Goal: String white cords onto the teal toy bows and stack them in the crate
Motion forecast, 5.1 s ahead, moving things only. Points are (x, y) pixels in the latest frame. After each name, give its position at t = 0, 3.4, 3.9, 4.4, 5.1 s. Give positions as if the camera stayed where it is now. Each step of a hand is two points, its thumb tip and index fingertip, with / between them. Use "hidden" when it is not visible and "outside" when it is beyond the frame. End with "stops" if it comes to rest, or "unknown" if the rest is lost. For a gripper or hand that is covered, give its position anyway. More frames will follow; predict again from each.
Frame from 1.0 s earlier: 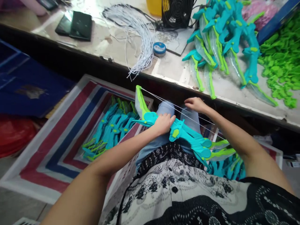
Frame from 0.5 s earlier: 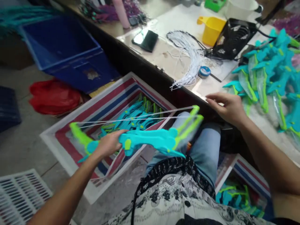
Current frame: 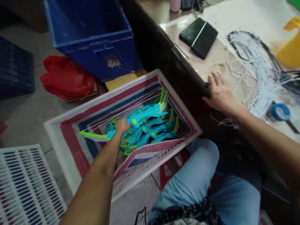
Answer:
left hand: (133, 123)/(129, 118) outside outside outside outside
right hand: (201, 97)/(207, 75) outside outside unknown

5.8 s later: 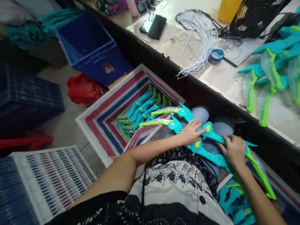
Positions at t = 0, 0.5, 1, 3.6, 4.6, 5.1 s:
teal and green toy bow: (208, 130) (200, 125) stops
white cord: hidden hidden hidden (278, 138) (240, 183) (227, 189)
left hand: (200, 139)/(206, 130) (192, 107)/(193, 104) (192, 71)/(193, 72) outside (240, 200)/(243, 201) (244, 202)/(246, 204)
right hand: (218, 141)/(222, 136) (212, 132)/(216, 126) (202, 90)/(202, 82) (255, 204)/(246, 198) (278, 222)/(269, 219) (273, 221)/(264, 213)

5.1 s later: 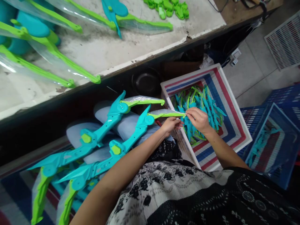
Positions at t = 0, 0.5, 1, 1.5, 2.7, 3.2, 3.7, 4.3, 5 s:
teal and green toy bow: (117, 151) (117, 150) (127, 146) (113, 150) stops
white cord: (182, 117) (180, 119) (142, 146) (134, 155) (139, 148) stops
white cord: hidden hidden hidden hidden outside (22, 97) (129, 67) (137, 67) (135, 74)
left hand: (181, 120)/(182, 119) (184, 120)/(184, 123) (99, 181)/(98, 189) (97, 201)/(106, 199) outside unknown
right hand: (187, 113)/(184, 115) (180, 117)/(180, 108) (179, 115)/(180, 102) (47, 133)/(51, 132) (6, 177)/(18, 176) (139, 108)/(145, 111) (163, 98)/(167, 101) (162, 94)/(163, 97) (160, 97)/(159, 96)

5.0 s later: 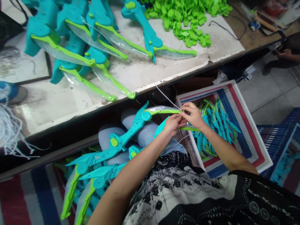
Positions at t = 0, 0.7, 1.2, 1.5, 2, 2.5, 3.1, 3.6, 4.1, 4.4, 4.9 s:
teal and green toy bow: (114, 144) (120, 141) (122, 140) (131, 131) (139, 125) (135, 127) (129, 134) (115, 143) (108, 147) (110, 145) (108, 147)
white cord: (160, 91) (119, 139) (127, 159) (135, 157) (114, 157) (111, 154) (116, 153) (116, 162) (97, 159) (120, 152) (125, 152)
left hand: (183, 116)/(183, 116) (44, 174)/(46, 178) (67, 199)/(78, 183) (76, 198)/(92, 181) outside/(10, 210) outside (6, 197)/outside (14, 199)/(11, 197) outside/(8, 195) outside outside
right hand: (180, 112)/(178, 110) (181, 109)/(178, 96) (130, 134)/(126, 130) (110, 153)/(100, 152) (125, 136)/(112, 136) (124, 135)/(110, 136) (122, 141)/(113, 137) outside/(16, 197) outside outside/(1, 215) outside

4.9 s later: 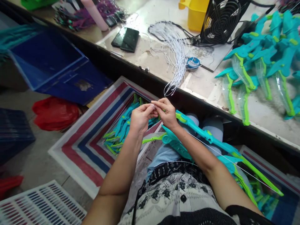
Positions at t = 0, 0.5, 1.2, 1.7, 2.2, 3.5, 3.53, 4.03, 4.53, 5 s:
teal and green toy bow: (187, 154) (187, 154) (187, 154) (187, 154) (187, 154) (192, 157) (192, 158) (192, 155) (192, 163) (198, 164)
white cord: (187, 162) (187, 162) (187, 162) (187, 162) (187, 162) (187, 162) (187, 162) (181, 169) (184, 174) (166, 168)
white cord: (213, 150) (217, 151) (228, 168) (166, 130) (165, 128) stops
left hand: (156, 105)/(154, 106) (160, 108)/(158, 106) (160, 111)/(162, 113) (159, 116)/(156, 122) (157, 113)/(158, 114) (160, 164)/(160, 162) (160, 167)/(160, 164) (161, 158)/(158, 164) (179, 165)/(182, 160) (139, 136)/(138, 135)
right hand: (155, 105)/(149, 101) (157, 105)/(155, 106) (160, 111)/(156, 111) (155, 115)/(153, 114) (160, 109)/(158, 109) (165, 145)/(160, 131) (165, 144)/(159, 130) (167, 143)/(161, 130) (165, 148)/(159, 135) (169, 146)/(164, 135)

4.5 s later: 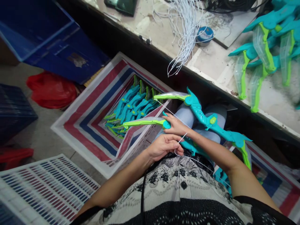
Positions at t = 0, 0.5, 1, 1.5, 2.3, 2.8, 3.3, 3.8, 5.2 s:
teal and green toy bow: (191, 146) (196, 148) (196, 148) (196, 148) (196, 148) (195, 148) (195, 149) (196, 149) (183, 149)
white cord: (183, 156) (164, 149) (163, 144) (163, 143) (163, 142) (163, 141) (163, 141) (164, 140) (160, 142)
left hand: (180, 145)/(182, 142) (139, 114)/(138, 114) (138, 106)/(138, 106) (140, 106)/(139, 106) (140, 106)/(139, 105) (141, 105)/(139, 105) (142, 104)/(140, 104) (142, 103)/(142, 103) (143, 101)/(141, 100)
right hand: (165, 131)/(160, 118) (170, 129)/(165, 118) (170, 128)/(165, 117) (170, 128)/(165, 117) (170, 127)/(165, 117) (170, 127)/(165, 117) (169, 127)/(165, 117) (170, 127)/(166, 116) (144, 97)/(145, 101)

